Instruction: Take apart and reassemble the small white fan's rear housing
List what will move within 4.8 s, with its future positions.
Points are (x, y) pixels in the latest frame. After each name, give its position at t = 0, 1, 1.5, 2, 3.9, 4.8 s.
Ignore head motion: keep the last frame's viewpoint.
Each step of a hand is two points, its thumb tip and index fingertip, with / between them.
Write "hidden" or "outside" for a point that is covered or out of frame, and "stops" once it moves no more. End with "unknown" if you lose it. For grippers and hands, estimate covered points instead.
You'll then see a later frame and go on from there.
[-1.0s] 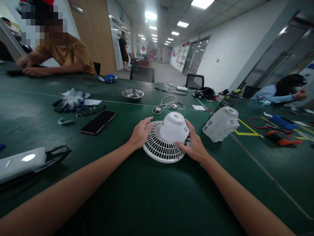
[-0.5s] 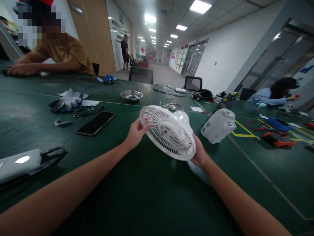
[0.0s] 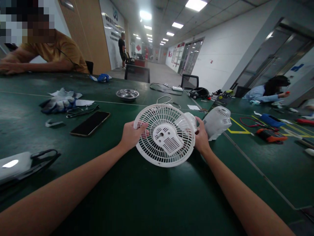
white fan grille with motor: (164, 136) (155, 129) (156, 129) (155, 129) hidden (155, 145)
white vented motor housing: (187, 126) (192, 130) (192, 130) hidden hidden hidden
stack of white motor housings: (216, 123) (221, 118) (201, 117) (217, 120) (215, 124) (215, 124)
left hand: (148, 124)/(147, 125) (142, 122)/(140, 122) (142, 122)/(141, 122) (142, 122)/(141, 122) (131, 114)/(146, 124) (146, 127)/(147, 129)
right hand: (187, 129)/(193, 118) (210, 124)/(228, 122) (194, 124)/(208, 119) (215, 123)/(230, 118) unknown

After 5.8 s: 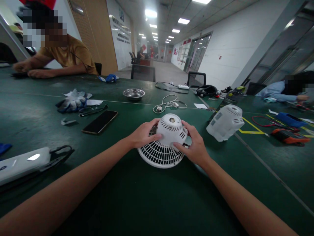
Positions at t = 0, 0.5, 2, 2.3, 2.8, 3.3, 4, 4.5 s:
white fan grille with motor: (161, 149) (160, 154) (164, 153) (165, 154) (166, 144) (172, 131) (167, 130) (163, 127)
white vented motor housing: (171, 130) (172, 133) (170, 136) (170, 137) (175, 127) (186, 118) (201, 125) (203, 128)
left hand: (163, 136)/(166, 122) (164, 144)/(166, 129) (164, 151)/(170, 118) (164, 152)/(168, 121) (163, 134)/(163, 115) (146, 118)/(152, 118) (151, 123)/(150, 127) (148, 122)/(148, 124)
right hand: (175, 142)/(181, 120) (176, 144)/(180, 119) (176, 153)/(177, 124) (176, 152)/(175, 125) (178, 142)/(186, 117) (188, 132)/(186, 122) (198, 130)/(204, 120) (220, 128)/(242, 119)

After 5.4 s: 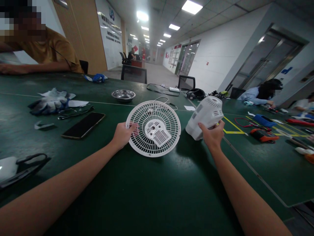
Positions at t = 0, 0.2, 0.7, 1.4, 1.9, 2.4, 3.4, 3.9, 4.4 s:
white fan grille with motor: (153, 129) (153, 129) (153, 129) (154, 129) (155, 129) (159, 137) (154, 142) (154, 147) (150, 156)
stack of white motor housings: (206, 117) (217, 120) (215, 124) (212, 124) stops
white vented motor housing: hidden hidden (226, 113) (186, 125) (185, 124) (185, 124) (182, 120) (163, 129) (162, 135)
left hand: (137, 125)/(138, 127) (137, 125)/(137, 127) (137, 125)/(137, 127) (138, 124)/(138, 126) (136, 123)/(138, 126) (129, 114)/(142, 127) (142, 126)/(144, 127) (152, 136)/(153, 123) (155, 146)/(154, 133)
right hand: (200, 123)/(216, 119) (212, 125)/(228, 122) (217, 122)/(236, 116) (184, 131)/(193, 126) (173, 130)/(164, 136) (173, 137)/(180, 124) (192, 123)/(187, 122) (169, 140)/(174, 121) (169, 146)/(171, 122)

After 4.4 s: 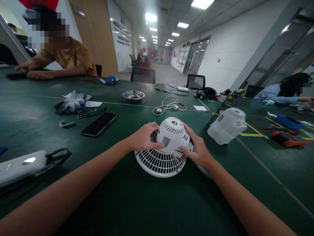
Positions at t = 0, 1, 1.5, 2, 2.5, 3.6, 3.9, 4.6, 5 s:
white fan grille with motor: (160, 156) (161, 157) (160, 157) (160, 158) (160, 158) (158, 153) (162, 154) (165, 155) (166, 148)
left hand: (165, 147)/(164, 134) (164, 149)/(164, 133) (165, 142)/(164, 135) (164, 146)/(165, 133) (165, 147)/(164, 133) (162, 141)/(164, 129) (163, 153)/(165, 116) (166, 156)/(168, 121) (161, 136)/(162, 119)
right hand: (179, 147)/(182, 123) (174, 148)/(180, 122) (176, 144)/(180, 122) (176, 146)/(181, 123) (175, 148)/(180, 124) (171, 149)/(176, 125) (176, 153)/(179, 124) (176, 155)/(176, 127) (180, 144)/(186, 121)

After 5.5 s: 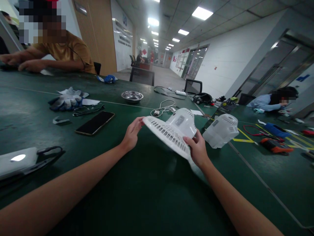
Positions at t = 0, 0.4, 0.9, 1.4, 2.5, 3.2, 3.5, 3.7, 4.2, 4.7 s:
white fan grille with motor: (168, 136) (166, 137) (160, 133) (157, 129) stops
stack of white motor housings: (221, 130) (221, 130) (221, 130) (223, 130) (207, 123) (222, 127) (222, 127) (220, 127) stops
white vented motor housing: (183, 124) (179, 134) (198, 131) (196, 135) (196, 135) hidden hidden hidden hidden hidden
left hand: (143, 121)/(148, 120) (153, 129)/(152, 130) (149, 128)/(147, 128) (147, 127)/(145, 127) stops
right hand: (184, 137)/(185, 126) (183, 135)/(172, 136) (195, 137)/(203, 126) (217, 133)/(237, 125) (201, 127)/(217, 124) (224, 127)/(237, 124) (224, 127)/(237, 123) (224, 127)/(235, 124) (224, 127)/(236, 123) (218, 129)/(235, 124)

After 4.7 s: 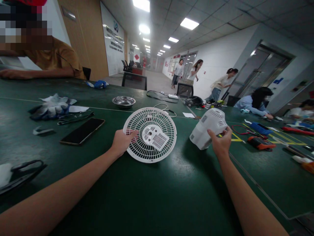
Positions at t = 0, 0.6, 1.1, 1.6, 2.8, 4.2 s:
white fan grille with motor: (150, 135) (150, 135) (150, 135) (149, 135) (154, 138) (149, 150)
white vented motor housing: hidden hidden (215, 119) (202, 120) (181, 131) hidden
right hand: (208, 130)/(223, 124) (209, 129)/(225, 122) (209, 129)/(225, 122) (196, 133)/(211, 124) (172, 138)/(161, 141) unknown

